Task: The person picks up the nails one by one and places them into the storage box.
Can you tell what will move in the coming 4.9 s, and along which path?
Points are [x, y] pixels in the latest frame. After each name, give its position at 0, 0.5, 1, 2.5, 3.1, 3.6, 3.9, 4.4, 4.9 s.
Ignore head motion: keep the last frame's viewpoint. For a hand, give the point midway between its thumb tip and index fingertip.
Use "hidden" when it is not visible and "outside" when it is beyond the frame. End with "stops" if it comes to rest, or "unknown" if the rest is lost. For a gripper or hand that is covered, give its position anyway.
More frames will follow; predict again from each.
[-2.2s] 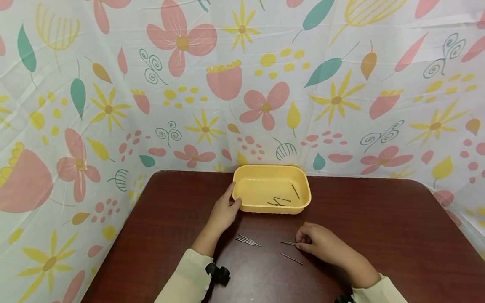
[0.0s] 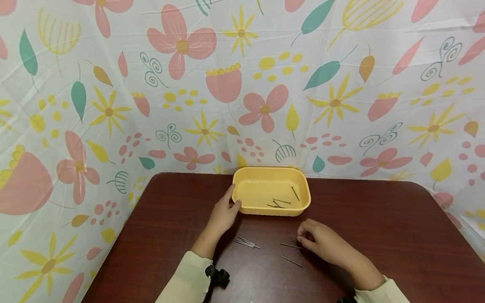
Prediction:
thin metal nail: [296, 242] [295, 226] [297, 208] [283, 200] stops
right hand: [306, 239] [306, 230] [307, 212] [298, 183] [300, 178] [301, 183] [301, 188] [299, 202] [298, 223]

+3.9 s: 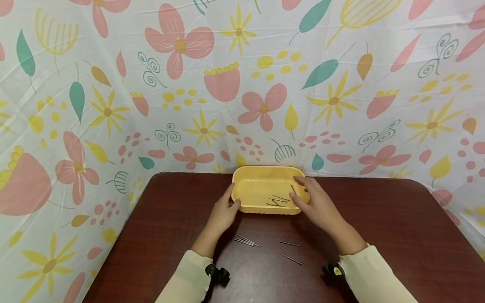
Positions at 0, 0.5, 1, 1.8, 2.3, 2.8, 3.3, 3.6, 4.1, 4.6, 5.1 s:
thin metal nail: [290, 244] [290, 244] [290, 244] [288, 243] [288, 242] [288, 241] [288, 240] [288, 239] [290, 234] [290, 218] [289, 199]
right hand: [300, 186] [298, 200] [298, 221] [299, 241] [300, 243] [301, 243] [301, 242] [301, 241] [300, 235] [299, 221] [298, 203]

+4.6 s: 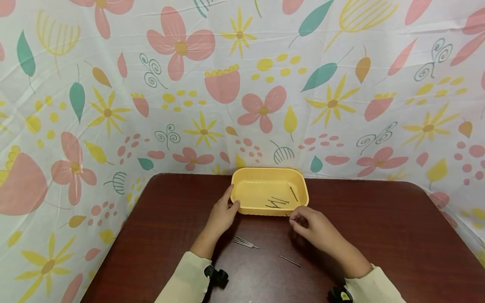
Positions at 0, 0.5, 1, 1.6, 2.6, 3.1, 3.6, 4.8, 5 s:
thin metal nail: [289, 219] [288, 200] [288, 189] [287, 183] [289, 189] stops
right hand: [298, 222] [297, 205] [298, 192] [295, 186] [295, 178] [296, 185] [297, 196] [293, 246] [294, 250]

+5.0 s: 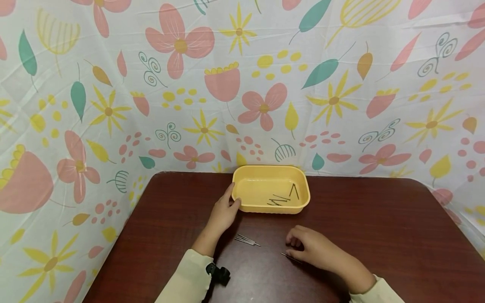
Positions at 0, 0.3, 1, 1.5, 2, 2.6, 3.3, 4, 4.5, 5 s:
thin metal nail: [288, 257] [286, 255] [287, 253] [287, 252] [287, 246] [284, 227] [281, 202] [282, 186] [272, 195] [272, 195]
right hand: [295, 249] [297, 252] [298, 253] [299, 253] [297, 246] [293, 228] [290, 204] [292, 184] [292, 178] [296, 175]

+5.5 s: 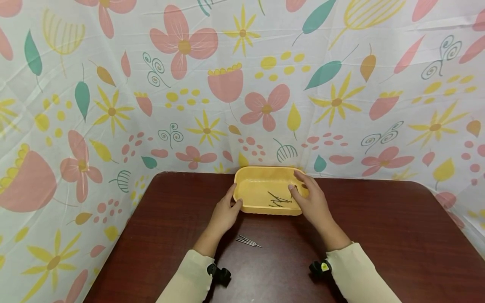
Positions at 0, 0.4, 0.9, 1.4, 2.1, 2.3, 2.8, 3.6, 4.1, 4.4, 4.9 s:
left hand: [246, 190] [246, 190] [246, 190] [246, 190] [243, 183] [245, 186] [258, 217] [256, 240] [254, 243] stops
right hand: [300, 178] [308, 182] [314, 186] [316, 190] stops

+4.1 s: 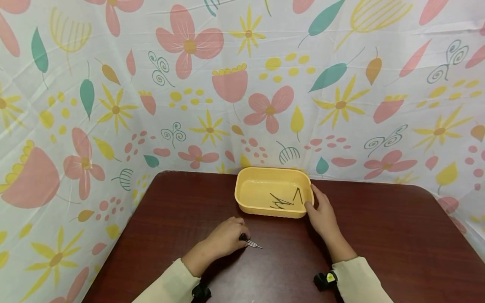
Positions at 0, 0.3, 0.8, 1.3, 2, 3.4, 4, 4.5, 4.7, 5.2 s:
thin metal nail: [254, 245] [254, 245] [254, 245] [254, 244] [254, 238] [256, 188] [256, 184] [256, 201] stops
left hand: [256, 243] [256, 244] [255, 244] [254, 244] [254, 237] [258, 193] [258, 188] [261, 180] [262, 181] [261, 188]

